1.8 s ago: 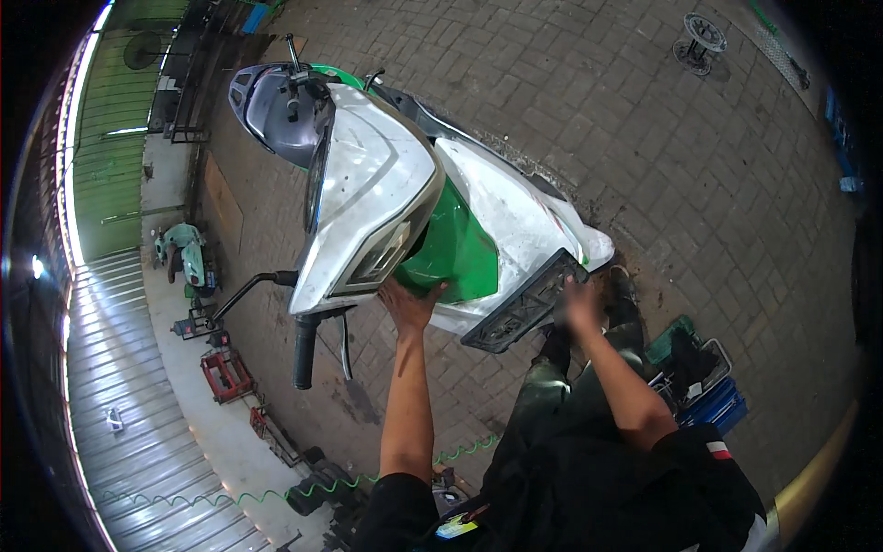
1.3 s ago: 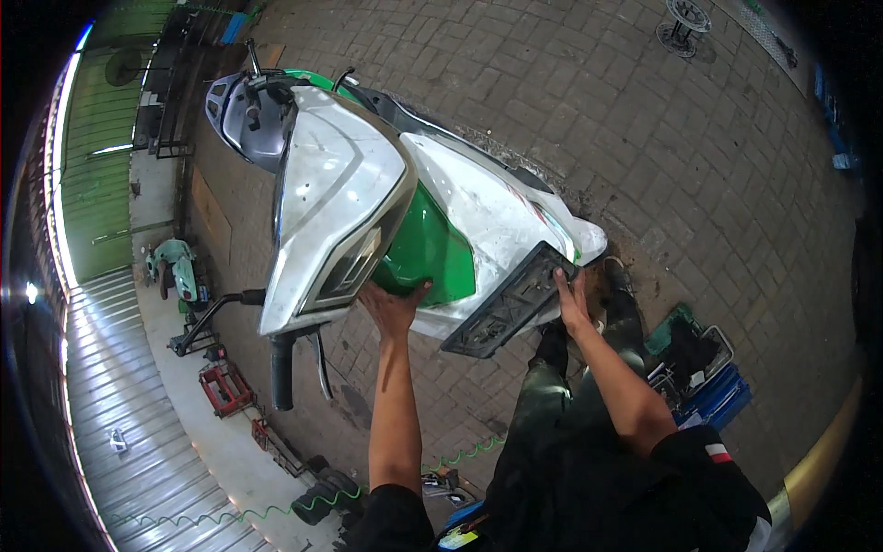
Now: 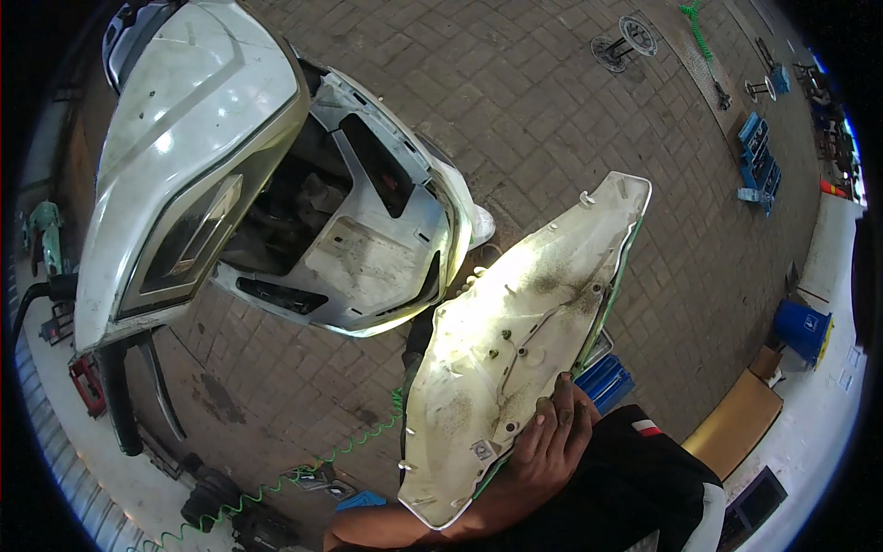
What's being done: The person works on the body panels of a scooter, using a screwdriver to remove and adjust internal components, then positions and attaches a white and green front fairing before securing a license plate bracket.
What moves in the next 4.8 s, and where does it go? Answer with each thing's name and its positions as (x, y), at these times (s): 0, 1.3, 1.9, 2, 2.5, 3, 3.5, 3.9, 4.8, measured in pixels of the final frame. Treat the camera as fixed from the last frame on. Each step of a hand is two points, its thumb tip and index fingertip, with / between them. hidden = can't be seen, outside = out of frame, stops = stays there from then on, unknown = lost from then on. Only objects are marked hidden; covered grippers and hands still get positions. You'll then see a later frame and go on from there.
white and green front fairing: (510, 345) (380, 230) (352, 214) (353, 215) (355, 215) (348, 219) (366, 217) (351, 218) (314, 241)
black license plate bracket: hidden (413, 328) (397, 291) (398, 292) (395, 295) (397, 297) (409, 286) (432, 252) (463, 228)
left hand: (572, 430)/(572, 398) (306, 277)/(284, 265) (313, 238)/(248, 218) (322, 244)/(250, 217) (321, 248)/(231, 214) (282, 278)/(216, 243) (284, 266)/(239, 230) (241, 245)/(195, 221) (198, 235)/(187, 217)
right hand: (529, 290)/(497, 285) (496, 279)/(467, 271) (454, 249)/(472, 249) (455, 249)/(471, 248) (444, 254)/(468, 242) (433, 275)/(467, 238) (440, 278)/(473, 248) (415, 313)/(467, 268) (417, 306)/(474, 268)

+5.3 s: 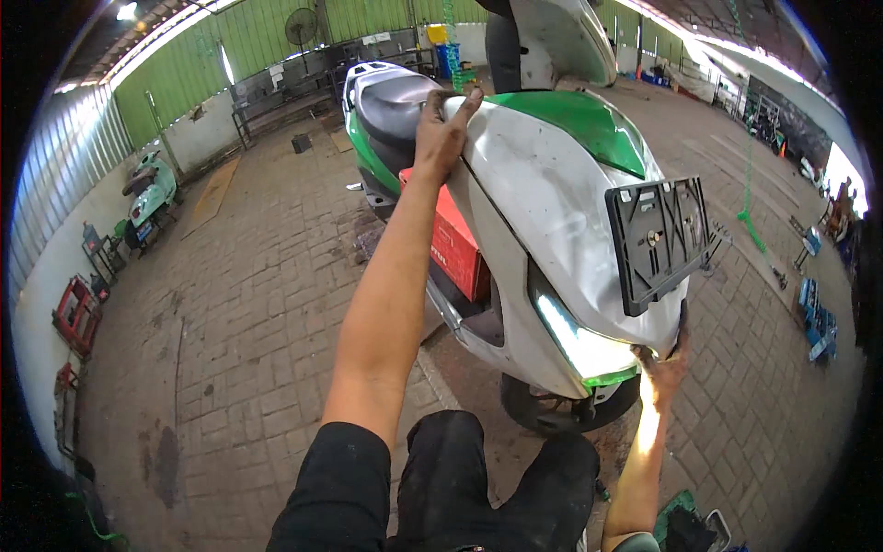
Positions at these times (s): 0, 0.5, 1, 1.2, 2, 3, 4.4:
white and green front fairing: (573, 193) (590, 193) (598, 185) (594, 182) (592, 185) (583, 189) (573, 183)
black license plate bracket: (660, 241) (681, 240) (698, 246) (704, 245) (691, 243) (671, 245) (632, 227)
left hand: (482, 98)/(461, 98) (509, 106)/(466, 100) (455, 84)/(462, 93) (436, 90)/(452, 90) (484, 99)/(471, 90) (504, 122)/(449, 99) (597, 280)/(604, 252)
right hand: (627, 348)/(681, 307) (645, 341)/(689, 311) (645, 342)/(692, 308) (649, 344)/(693, 308) (646, 333)/(690, 301) (733, 327)/(741, 315) (649, 246)/(659, 244)

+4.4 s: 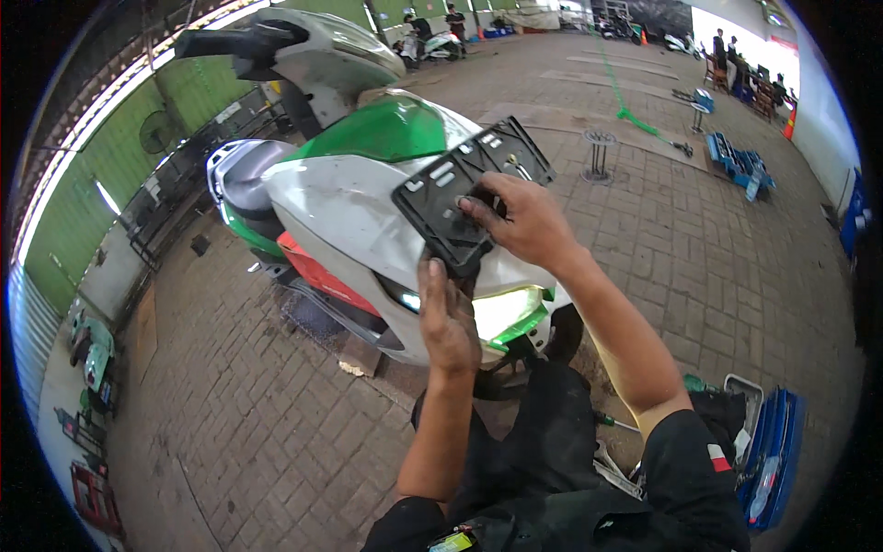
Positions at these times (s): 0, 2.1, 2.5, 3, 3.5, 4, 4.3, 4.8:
black license plate bracket: (469, 193) (539, 190) (534, 187) (537, 193) (537, 188) (540, 191) (555, 188) (558, 187)
left hand: (429, 266)/(435, 235) (529, 225)/(533, 205) (518, 220)/(523, 207) (523, 219)/(528, 206) (522, 224)/(527, 208) (524, 225)/(530, 206) stops
right hand: (473, 208)/(487, 199) (534, 216)/(535, 203) (530, 210)/(536, 199) (528, 217)/(536, 204) (523, 221)/(524, 206) (519, 212)/(530, 202) (529, 213)/(536, 203) (528, 209)/(541, 199)

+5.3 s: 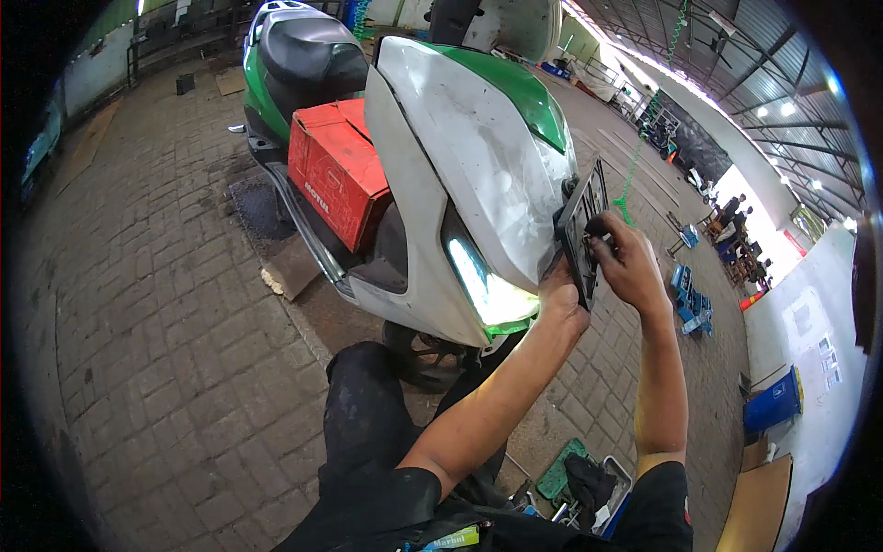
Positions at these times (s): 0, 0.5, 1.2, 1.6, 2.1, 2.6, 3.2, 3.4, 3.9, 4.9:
black license plate bracket: (582, 230) (580, 231) (581, 232) (584, 233) (584, 233) (568, 219) (567, 217) (561, 212) (559, 210) (562, 220)
left hand: (571, 245)/(575, 229) (566, 241)/(573, 229) (572, 242)/(574, 230) (571, 245)/(573, 234) (560, 245)/(565, 236) (548, 236)/(559, 221) (528, 225)/(552, 211) (514, 231)/(534, 213) (521, 196)/(561, 218) (507, 193)/(564, 225)
right hand: (595, 241)/(599, 233) (596, 241)/(599, 234) (596, 243)/(597, 235) (598, 245)/(596, 235) (596, 245)/(593, 234) (581, 227)/(582, 217) (578, 237)/(577, 224) (570, 234)/(570, 221) (565, 228)/(566, 212) (568, 232)/(571, 219)

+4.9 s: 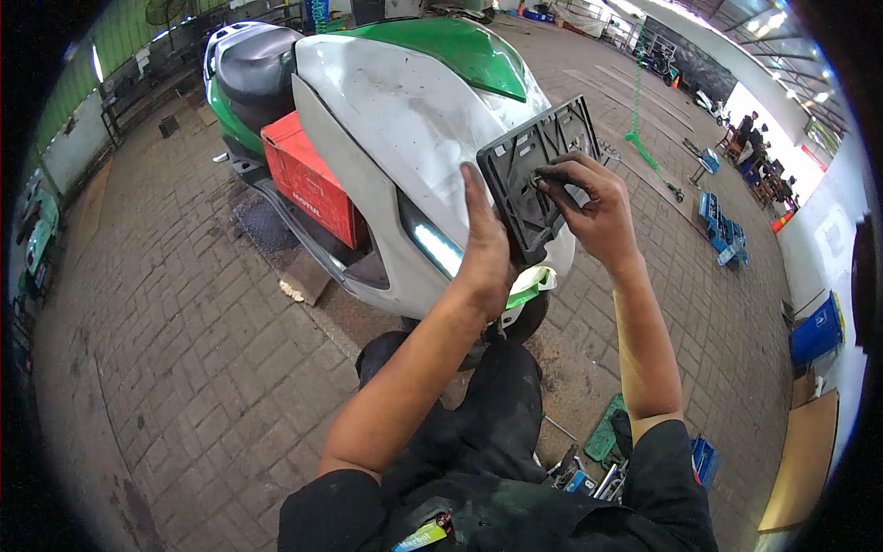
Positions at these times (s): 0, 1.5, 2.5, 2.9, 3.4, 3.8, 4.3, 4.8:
small dark fastener clip: hidden hidden (487, 314) (501, 315) (458, 261) (452, 181) hidden hidden
left hand: (452, 164)/(543, 180) (435, 204)/(521, 186) (466, 306)/(487, 300) (495, 315)/(505, 304) (473, 254)/(469, 247) (469, 188)/(483, 170) (494, 192)/(500, 178) (491, 186)/(511, 188)
right hand: (548, 188)/(549, 172) (549, 190)/(548, 173) (507, 322)/(504, 305) (508, 319)/(503, 307) (515, 304)/(528, 277) (508, 263)/(535, 194) (530, 254)/(542, 207) (533, 256)/(548, 200)

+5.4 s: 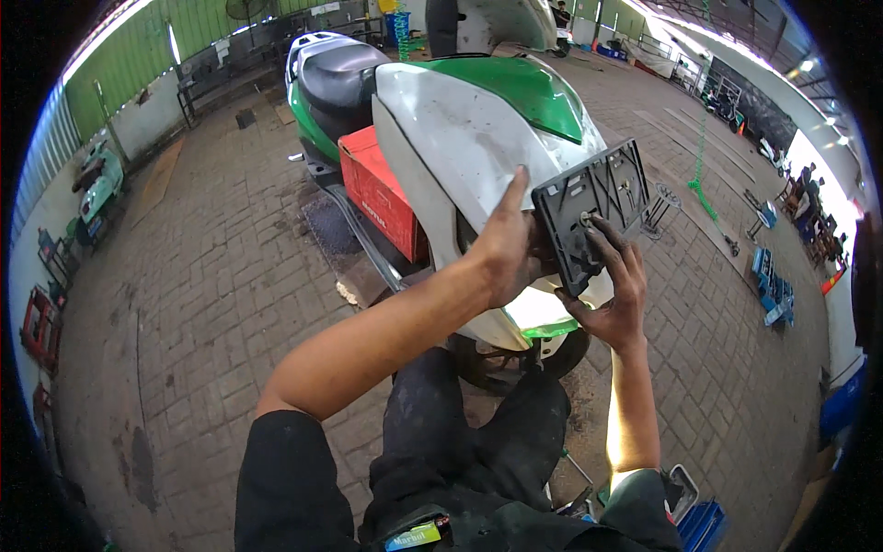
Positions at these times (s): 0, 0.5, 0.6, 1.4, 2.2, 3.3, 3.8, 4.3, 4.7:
black license plate bracket: (592, 210) (594, 209) (597, 212) (596, 212) (599, 212) (604, 214) (588, 203) (594, 206) (559, 173)
left hand: (528, 170)/(584, 211) (536, 173)/(586, 210) (538, 175)/(586, 207) (543, 174)/(580, 201) (545, 174)/(585, 206) (554, 189)/(592, 216) (517, 162)/(547, 192) (530, 177)/(579, 213) (490, 149)/(488, 146)
right hand: (570, 288)/(594, 227) (601, 228)/(599, 210) (600, 226)/(598, 211) (598, 224)/(600, 213) (592, 218)/(604, 219) (573, 209)/(583, 198) (565, 208)/(572, 206) (558, 203)/(558, 196) (626, 421)/(633, 416)

